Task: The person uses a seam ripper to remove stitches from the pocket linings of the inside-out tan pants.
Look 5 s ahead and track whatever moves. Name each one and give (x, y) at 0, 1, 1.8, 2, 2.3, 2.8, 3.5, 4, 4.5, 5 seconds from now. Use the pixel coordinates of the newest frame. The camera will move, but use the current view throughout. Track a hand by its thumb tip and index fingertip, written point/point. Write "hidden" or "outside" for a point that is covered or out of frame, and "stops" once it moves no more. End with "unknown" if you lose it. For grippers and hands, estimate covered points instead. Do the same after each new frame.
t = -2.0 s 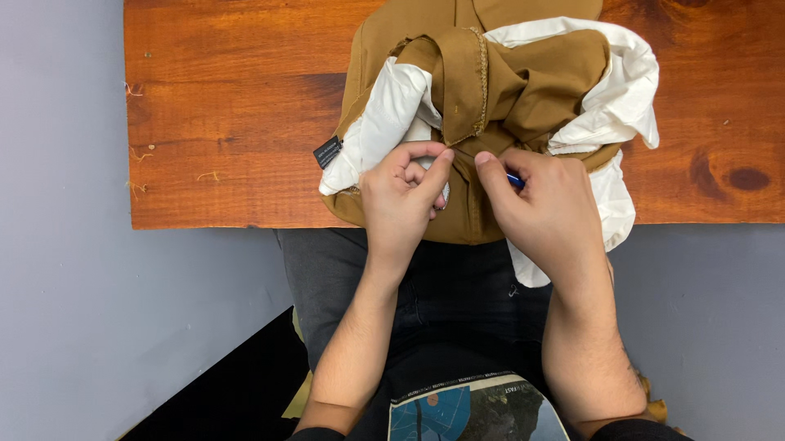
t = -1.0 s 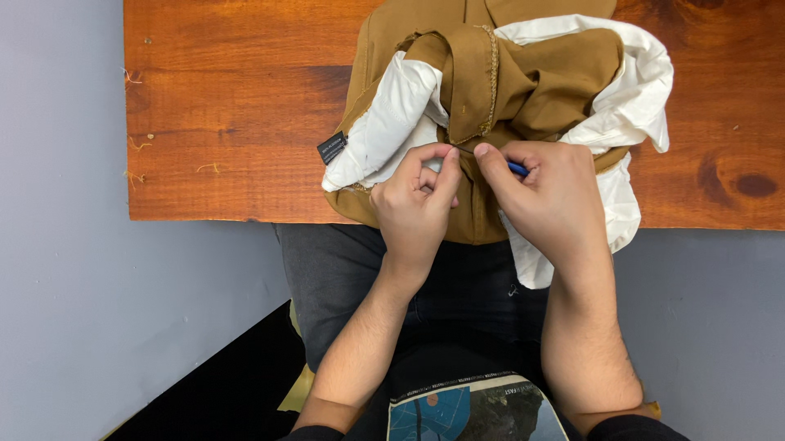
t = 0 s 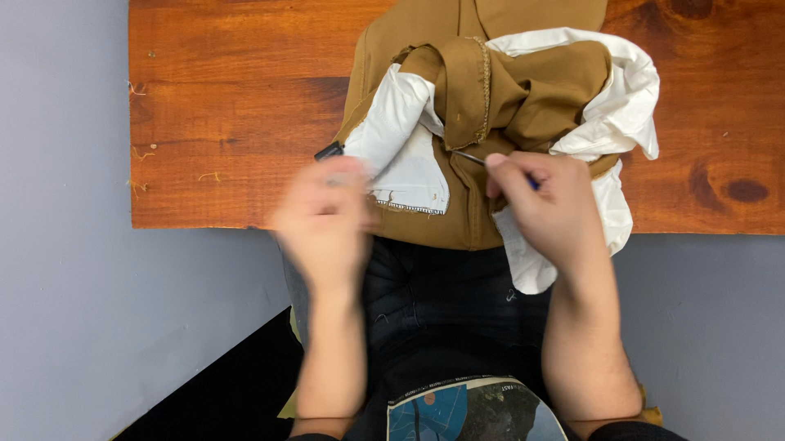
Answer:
tan pants with white pocket linings: (491, 116) (487, 115) (453, 134) (446, 125) (448, 119) (446, 123) stops
blue-handled thread snips: (505, 170) (581, 194) (492, 165) (495, 134) (488, 133) (457, 144) (518, 164) (489, 247) (513, 263) (645, 271)
left hand: (338, 162)/(341, 166) (492, 120)/(499, 126) (436, 177)/(431, 222) (461, 156)/(441, 156) (436, 141)/(449, 155) (437, 157)/(443, 162) (226, 205)/(252, 208) (162, 157)/(222, 161) (39, 96)/(121, 90) (462, 352)/(457, 349)
right hand: (493, 156)/(488, 200) (606, 187)/(569, 225) (498, 157)/(553, 204) (508, 122)/(574, 165) (498, 122)/(556, 169) (460, 132)/(516, 175) (523, 149)/(554, 212) (502, 233)/(501, 278) (525, 254)/(517, 293) (683, 268)/(620, 294)

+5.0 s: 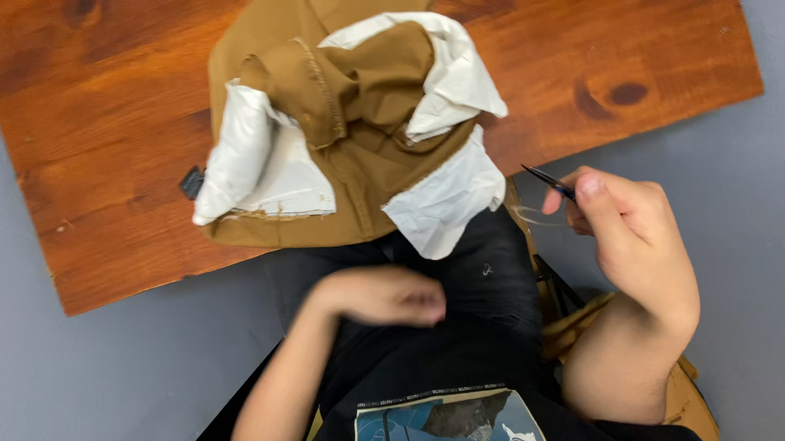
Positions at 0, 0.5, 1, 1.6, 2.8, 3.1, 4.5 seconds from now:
tan pants with white pocket linings: (343, 123) (343, 123) (343, 123) (373, 98) (365, 102) stops
blue-handled thread snips: (562, 187) (608, 191) (468, 179) (431, 137) (411, 83) (412, 95) (404, 96)
left hand: (437, 321)/(435, 320) (511, 270)/(530, 256) (372, 209)/(374, 192) (354, 122)/(347, 126) (345, 133)/(332, 94) (387, 124)/(347, 106) (371, 130)/(346, 106)
right hand: (588, 173)/(551, 216) (640, 175)/(591, 220) (434, 199)/(431, 162) (389, 151)/(390, 135) (364, 106)/(376, 99) (364, 107)/(371, 125) (373, 100)/(372, 111)

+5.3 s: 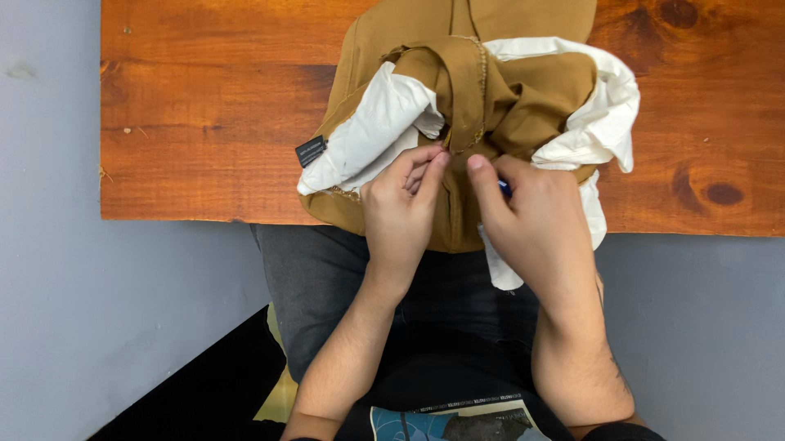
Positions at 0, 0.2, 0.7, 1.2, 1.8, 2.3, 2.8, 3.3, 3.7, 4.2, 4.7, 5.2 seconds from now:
tan pants with white pocket linings: (472, 120) (473, 121) (471, 122) (472, 122) (480, 122) (482, 122) (492, 122) (494, 125) (497, 120) (494, 124) (509, 116) (504, 108)
blue-handled thread snips: (500, 184) (504, 178) (492, 178) (487, 174) (528, 177) (503, 118) (526, 114) (566, 116) (567, 132) (556, 135) (559, 140) (500, 118)
left hand: (440, 156)/(442, 149) (437, 151)/(444, 144) (437, 157)/(436, 149) (433, 157)/(436, 149) (207, 161)/(229, 176) (419, 136)/(437, 122) (461, 101)/(493, 39) (461, 131)/(438, 151) (445, 135)/(460, 121) (452, 107)/(467, 55) (456, 148)/(440, 50) (427, 141)/(428, 138)
right hand: (475, 159)/(490, 207) (482, 157)/(496, 200) (483, 161)/(506, 222) (467, 149)/(504, 203) (521, 166)/(522, 212) (440, 125)/(494, 80) (493, 116)/(502, 157) (521, 136)/(520, 152) (525, 151)/(526, 167) (520, 152)/(510, 155) (523, 147)/(530, 169) (470, 128)/(480, 149)

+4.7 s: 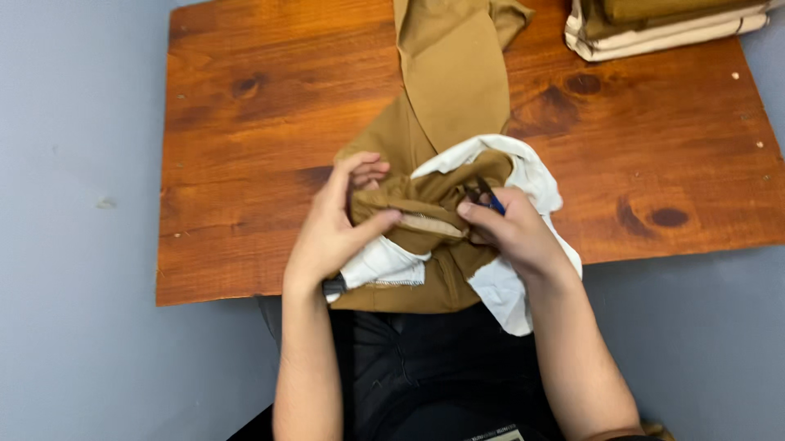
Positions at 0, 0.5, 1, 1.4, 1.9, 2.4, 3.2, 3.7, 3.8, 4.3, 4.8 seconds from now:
blue-handled thread snips: (488, 198) (432, 191) (443, 182) (437, 191) (436, 188) (436, 197) (444, 192) (444, 212) (433, 240) (430, 262) (411, 247)
left hand: (402, 217)/(378, 154) (387, 214)/(390, 211) (363, 211)/(374, 198) (389, 219)/(384, 214) (366, 217)/(367, 220) (386, 225)/(386, 215) (403, 218)/(398, 216) (396, 223)/(392, 223) (392, 222)/(392, 220) (389, 215)/(394, 215) (384, 211)/(389, 212)
right hand: (462, 207)/(472, 223) (413, 200)/(422, 214) (412, 191)/(430, 212) (406, 195)/(433, 218) (409, 196)/(440, 218) (408, 204)/(435, 226) (419, 194)/(425, 210) (450, 214)/(446, 220) (449, 241)/(448, 239) (420, 276)/(447, 272) (413, 263)/(424, 248)

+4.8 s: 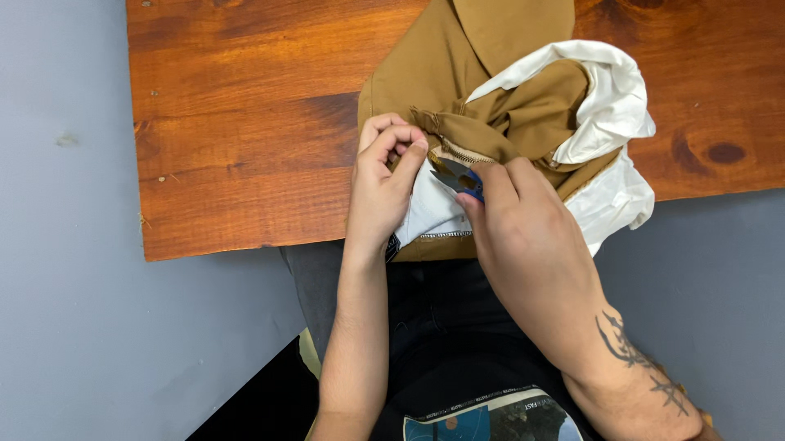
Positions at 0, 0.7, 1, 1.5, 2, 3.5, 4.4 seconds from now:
tan pants with white pocket linings: (497, 123) (490, 126) (493, 121) (505, 121) (498, 118) (484, 108) (476, 112)
blue-handled thread snips: (462, 181) (449, 173) (457, 159) (470, 169) (518, 131) (499, 139) (505, 187)
left hand: (421, 141)/(428, 143) (417, 149)/(422, 149) (435, 139)/(433, 143) (396, 97)/(401, 110) (182, 107)/(195, 126) (474, 172)/(444, 162) (448, 168)/(444, 166)
right hand: (465, 200)/(477, 182) (446, 183)/(471, 199) (452, 177)/(470, 160) (465, 181)/(489, 180) (481, 130)/(501, 156) (465, 139)/(460, 158) (506, 177)/(502, 213)

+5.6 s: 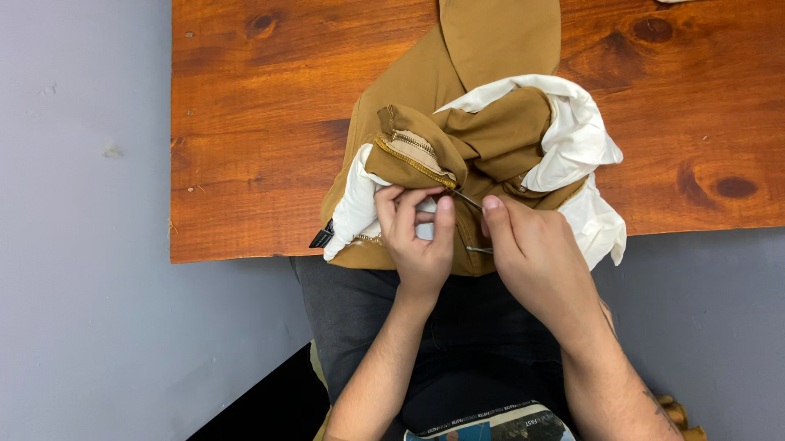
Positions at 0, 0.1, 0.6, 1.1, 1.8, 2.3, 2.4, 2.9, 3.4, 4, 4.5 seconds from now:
tan pants with white pocket linings: (473, 141) (472, 142) (472, 140) (471, 138) (470, 138) (476, 138) (476, 138) (478, 140) (472, 139) (462, 153) (462, 151)
blue-handled thread snips: (478, 207) (482, 209) (474, 208) (466, 203) (466, 203) (550, 206) (541, 194) (475, 168) (483, 148) (491, 153) (494, 149)
left hand: (445, 196)/(439, 192) (446, 193)/(438, 189) (445, 190)/(442, 197) (441, 191)/(438, 197) (441, 194)/(438, 200) (180, 219)/(186, 224) (185, 232)/(133, 209) (431, 156)/(427, 136) (400, 162)/(397, 172) (439, 189)/(434, 188) (428, 197)/(417, 190)
right hand: (493, 194)/(490, 241) (499, 193)/(495, 242) (489, 191)/(489, 237) (478, 192)/(483, 233) (476, 192)/(483, 231) (512, 215)/(524, 220) (499, 208)/(509, 198) (468, 178)/(466, 171) (470, 152)/(481, 183) (471, 154)/(482, 194) (475, 154)/(479, 186)

